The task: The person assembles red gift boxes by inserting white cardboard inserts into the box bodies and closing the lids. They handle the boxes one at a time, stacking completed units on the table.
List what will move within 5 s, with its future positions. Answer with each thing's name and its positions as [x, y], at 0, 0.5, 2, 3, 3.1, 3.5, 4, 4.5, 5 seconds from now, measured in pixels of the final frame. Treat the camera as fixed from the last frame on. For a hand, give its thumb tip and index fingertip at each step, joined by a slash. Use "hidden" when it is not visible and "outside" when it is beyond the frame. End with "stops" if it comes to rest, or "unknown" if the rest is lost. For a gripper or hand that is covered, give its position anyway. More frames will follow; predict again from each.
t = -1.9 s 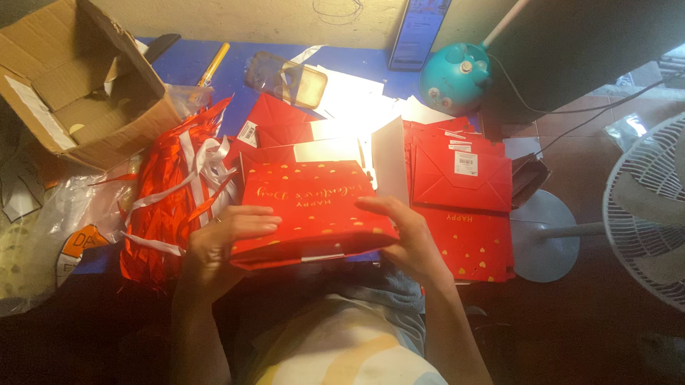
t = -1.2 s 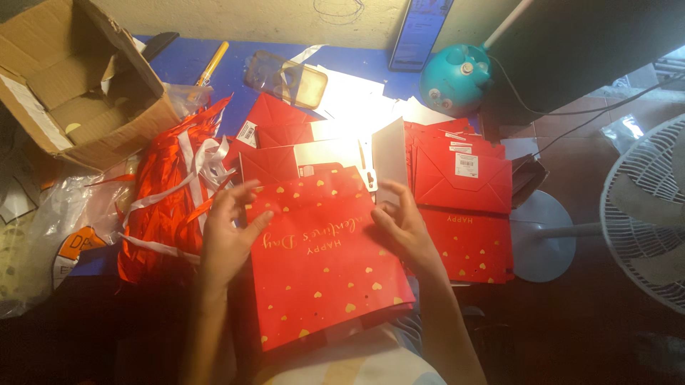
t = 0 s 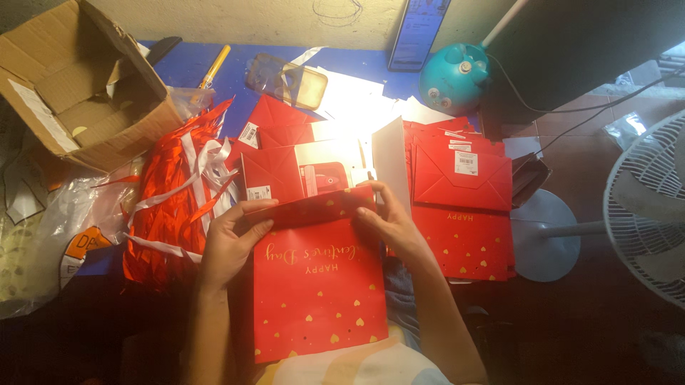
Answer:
red Happy Valentine's Day gift bag: [318, 273] [319, 236] [346, 254] [476, 208] [480, 208] [465, 225] [452, 253] [447, 255] [453, 234]
left hand: [272, 220]/[275, 204] [273, 213]/[271, 191] [269, 250]/[293, 227] [438, 214]/[450, 178] [438, 212]/[451, 168] [413, 204]/[456, 165] [409, 226]/[459, 199] [421, 223]/[470, 212] [453, 208]/[485, 187]
right hand: [358, 210]/[358, 187] [369, 202]/[378, 171] [448, 218]/[418, 204] [525, 196]/[541, 172] [523, 204]/[548, 174] [523, 236]/[538, 211] [483, 234]/[496, 182] [462, 230]/[493, 185] [543, 231]/[546, 174]

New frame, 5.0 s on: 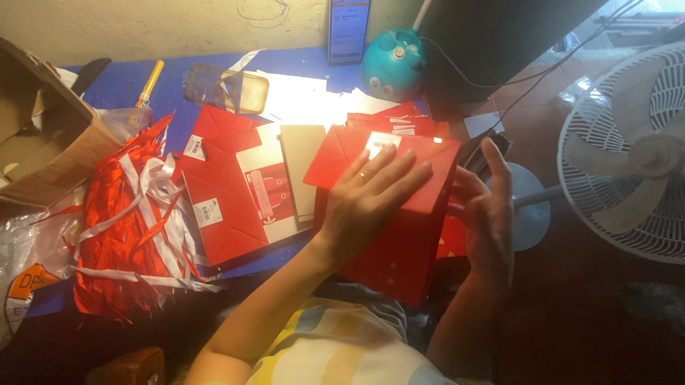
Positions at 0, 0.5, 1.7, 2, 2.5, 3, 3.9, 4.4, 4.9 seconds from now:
red Happy Valentine's Day gift bag: [383, 214] [394, 204] [398, 195] stops
cream and red Packed with Love gift bag: [252, 201] [252, 201] [252, 193] [247, 193] [224, 202] [222, 202] [229, 202] [215, 205] [231, 185]
stack of white and brown cardboard inserts: [302, 169] [302, 169] [302, 169] [301, 173] [295, 202] [313, 185] [331, 184] stops
left hand: [399, 189]/[423, 164] [431, 211]/[430, 172] [303, 232]/[297, 186] [285, 218]/[294, 188] [270, 233]/[268, 198] [308, 210]/[291, 174] [299, 243]/[272, 198] [269, 217]/[265, 209] [183, 217]/[183, 183]
right hand: [480, 198]/[482, 144] [431, 185]/[445, 159] [319, 217]/[317, 192] [315, 222]/[310, 198] [289, 221]/[284, 187] [289, 212]/[296, 175] [321, 194]/[310, 183] [286, 233]/[279, 230] [270, 191]/[270, 193]

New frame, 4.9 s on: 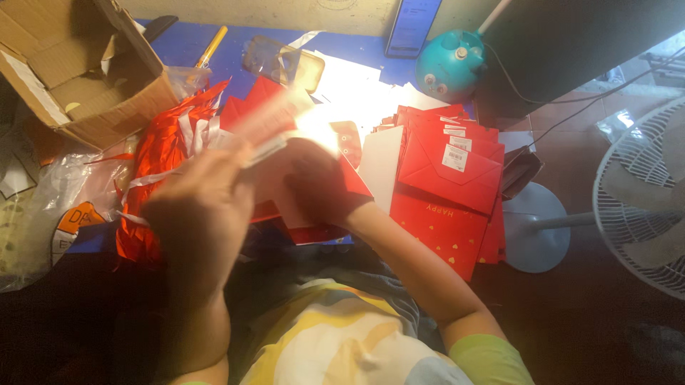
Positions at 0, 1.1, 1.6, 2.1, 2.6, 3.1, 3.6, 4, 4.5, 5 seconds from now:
cream and red Packed with Love gift bag: [289, 155] [291, 154] [294, 155] [292, 154] [289, 152] [290, 162] [286, 154] [285, 164] [285, 159] [316, 173]
stack of white and brown cardboard inserts: [380, 171] [380, 171] [380, 171] [370, 173] [355, 188] stops
white cardboard insert: hidden hidden [376, 178] [375, 175] [397, 145] [416, 162] [455, 129] [313, 163] [322, 164] hidden
left hand: [238, 178]/[245, 145] [241, 169]/[247, 138] [250, 161]/[254, 138] [245, 165]/[247, 138] [229, 158]/[226, 156] [263, 175]/[252, 139] [276, 189]/[263, 136] [264, 194]/[261, 132] [256, 197]/[278, 129] [272, 205]/[306, 136]
right hand: [304, 172]/[303, 175] [390, 215]/[397, 194] [383, 225]/[383, 211] [401, 201]/[402, 186] [433, 203]/[432, 186] [414, 190]/[454, 164] [482, 156]/[485, 150] [368, 148]/[361, 141] [358, 160]/[352, 146] [314, 161]/[309, 149]

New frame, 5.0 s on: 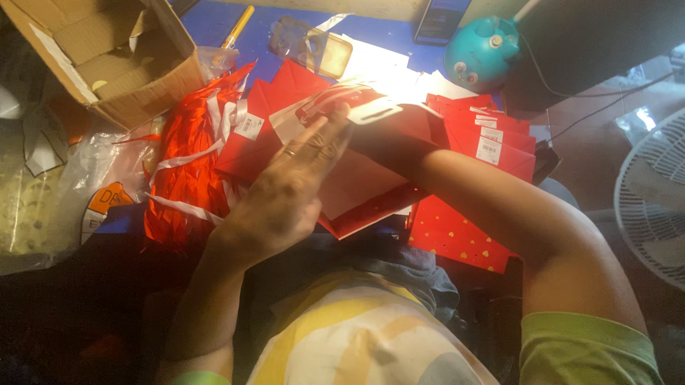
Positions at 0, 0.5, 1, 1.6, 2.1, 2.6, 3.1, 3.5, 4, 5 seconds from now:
cream and red Packed with Love gift bag: [348, 160] [353, 157] [337, 145] [339, 160] [333, 153] [353, 157] [336, 190] [336, 190] [332, 190] [327, 179]
left hand: [306, 191]/[348, 121] [308, 189]/[349, 118] [278, 170]/[299, 127] [281, 144]/[279, 129] [255, 144]/[239, 100] [229, 169]/[262, 126] [308, 185]/[280, 138] [303, 177]/[286, 178] [294, 158]/[287, 152] [294, 166]/[270, 136]
right hand: [343, 148]/[337, 136] [317, 150]/[313, 139] [351, 165]/[338, 151] [425, 242]/[425, 135] [427, 265]/[422, 145] [474, 195]/[425, 137] [382, 178]/[379, 156] [378, 176]/[380, 156] [376, 162]/[391, 131] [364, 174]/[367, 149]

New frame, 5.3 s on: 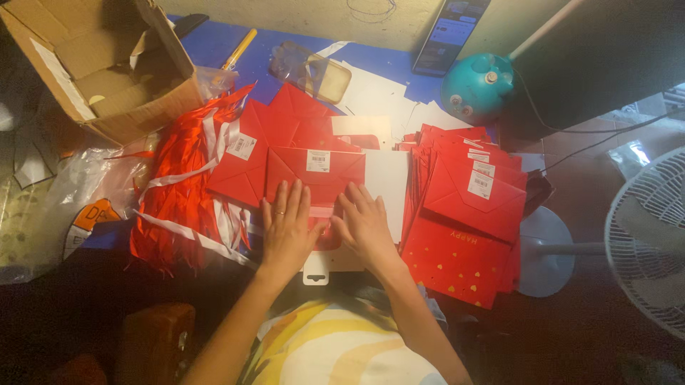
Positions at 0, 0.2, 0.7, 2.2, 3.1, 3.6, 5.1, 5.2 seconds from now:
cream and red Packed with Love gift bag: [317, 209] [316, 210] [312, 211] [467, 212] [466, 219] stops
red Happy Valentine's Day gift bag: [248, 155] [248, 155] [248, 155] [291, 165] [290, 170] [304, 189] [307, 180] [310, 180]
left hand: [327, 225]/[305, 186] [326, 225]/[304, 188] [320, 224]/[302, 189] [355, 213]/[334, 170] [316, 206]/[318, 201] [255, 194]/[266, 169] [244, 189]/[244, 149] [242, 194]/[248, 150]
right hand: [335, 222]/[342, 194] [341, 219]/[355, 187] [349, 219]/[361, 181] [434, 227]/[488, 188] [338, 236]/[333, 212] [315, 215]/[314, 203] [385, 182]/[377, 144] [384, 180]/[375, 142]

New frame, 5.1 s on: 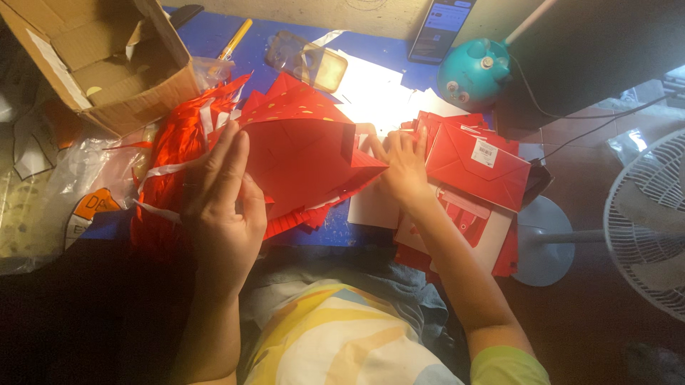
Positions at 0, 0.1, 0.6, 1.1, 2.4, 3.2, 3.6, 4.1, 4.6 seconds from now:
red Happy Valentine's Day gift bag: [303, 158] [305, 158] [314, 170] [313, 186] [305, 188] [287, 173] [308, 171] [362, 184] [353, 176]
white cardboard insert: [375, 187] [375, 187] [378, 175] [378, 163] [460, 110] [376, 184] [340, 194] hidden hidden
left hand: [242, 173]/[241, 132] [240, 178]/[245, 133] [256, 190]/[269, 142] [255, 196]/[267, 148] [256, 199]/[270, 151] [264, 213]/[273, 151] [253, 215]/[264, 148] [312, 216]/[339, 165] [298, 209]/[323, 152]
right hand: [383, 171]/[375, 132] [382, 168]/[373, 131] [369, 214]/[362, 170] [375, 204]/[373, 192] [442, 195]/[440, 188] [415, 167]/[419, 165] [384, 193]/[373, 180] [353, 185]/[340, 153] [349, 186]/[336, 161]

